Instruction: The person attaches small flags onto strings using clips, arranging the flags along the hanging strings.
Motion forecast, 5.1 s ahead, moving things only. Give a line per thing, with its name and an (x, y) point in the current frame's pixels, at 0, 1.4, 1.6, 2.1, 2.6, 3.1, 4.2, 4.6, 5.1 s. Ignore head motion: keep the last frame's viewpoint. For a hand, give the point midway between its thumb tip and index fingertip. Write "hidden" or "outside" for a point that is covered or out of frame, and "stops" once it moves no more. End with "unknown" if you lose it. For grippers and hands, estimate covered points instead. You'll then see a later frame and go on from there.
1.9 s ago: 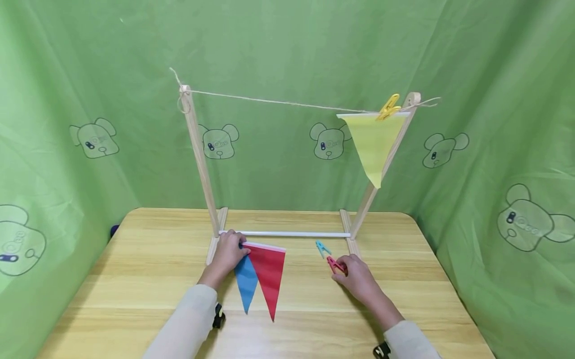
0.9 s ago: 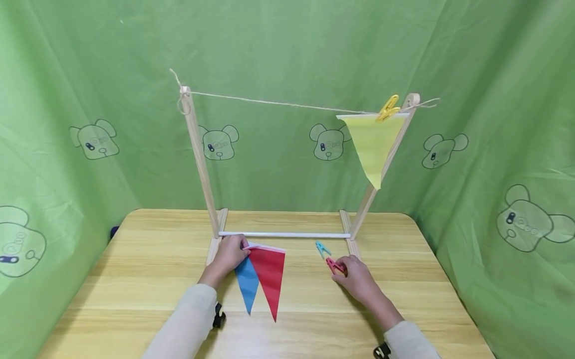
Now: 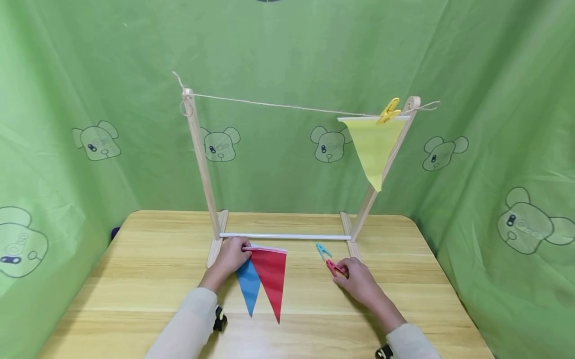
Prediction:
red triangular flag: (271, 275) (269, 267) (269, 266) (267, 265) (267, 263) (269, 255) (272, 240) (274, 233) (280, 225)
red clothespin: (335, 268) (337, 255) (337, 253) (340, 246) (340, 239) (340, 235) (338, 220) (338, 215) (337, 209)
left hand: (266, 251) (270, 239) (271, 238) (272, 235) (272, 233) (273, 227) (275, 216) (278, 211) (281, 202)
right hand: (349, 272) (350, 257) (351, 255) (355, 248) (354, 241) (355, 236) (353, 222) (353, 218) (353, 213)

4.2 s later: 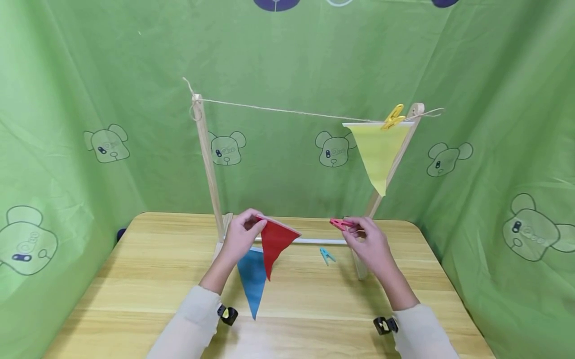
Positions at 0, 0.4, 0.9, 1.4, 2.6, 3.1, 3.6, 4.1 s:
red triangular flag: (276, 243) (278, 236) (284, 228) (289, 221) (292, 202) (294, 189) (297, 181) (304, 173)
red clothespin: (341, 224) (342, 219) (341, 213) (341, 207) (340, 185) (339, 170) (340, 160) (343, 142)
left hand: (280, 219) (282, 214) (285, 206) (287, 198) (290, 179) (290, 165) (293, 156) (297, 146)
right hand: (357, 226) (357, 222) (357, 217) (358, 211) (359, 187) (359, 174) (361, 162) (363, 144)

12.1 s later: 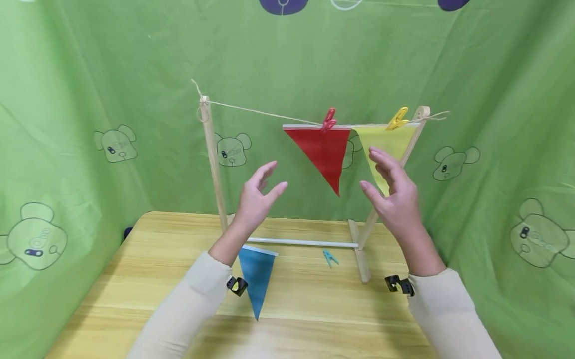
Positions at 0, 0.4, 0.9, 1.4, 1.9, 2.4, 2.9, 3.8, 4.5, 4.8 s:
left hand: (295, 172) (290, 190) (284, 209) (276, 223) (270, 232) (267, 238) (265, 241) (263, 246) (263, 249) (265, 250)
right hand: (378, 170) (375, 184) (370, 203) (362, 219) (355, 231) (350, 242) (349, 248) (346, 257) (345, 261) (345, 262)

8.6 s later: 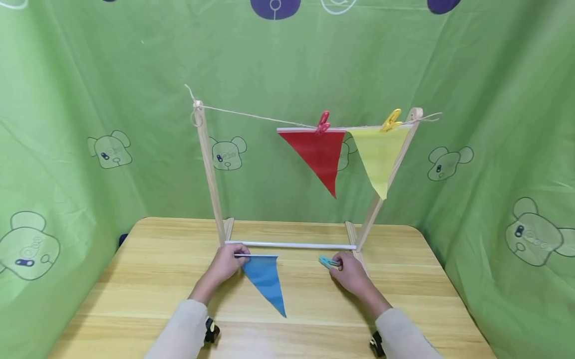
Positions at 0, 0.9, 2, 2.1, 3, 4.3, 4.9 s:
blue triangular flag: (266, 277) (259, 274) (258, 251) (258, 250) (255, 236) (253, 213) (253, 205)
light blue clothespin: (329, 262) (328, 261) (328, 243) (330, 241) (331, 225) (320, 193) (314, 182)
left hand: (265, 257) (264, 248) (261, 234) (260, 233) (258, 219) (254, 195) (252, 186)
right hand: (346, 265) (344, 261) (344, 243) (345, 242) (347, 225) (338, 193) (332, 181)

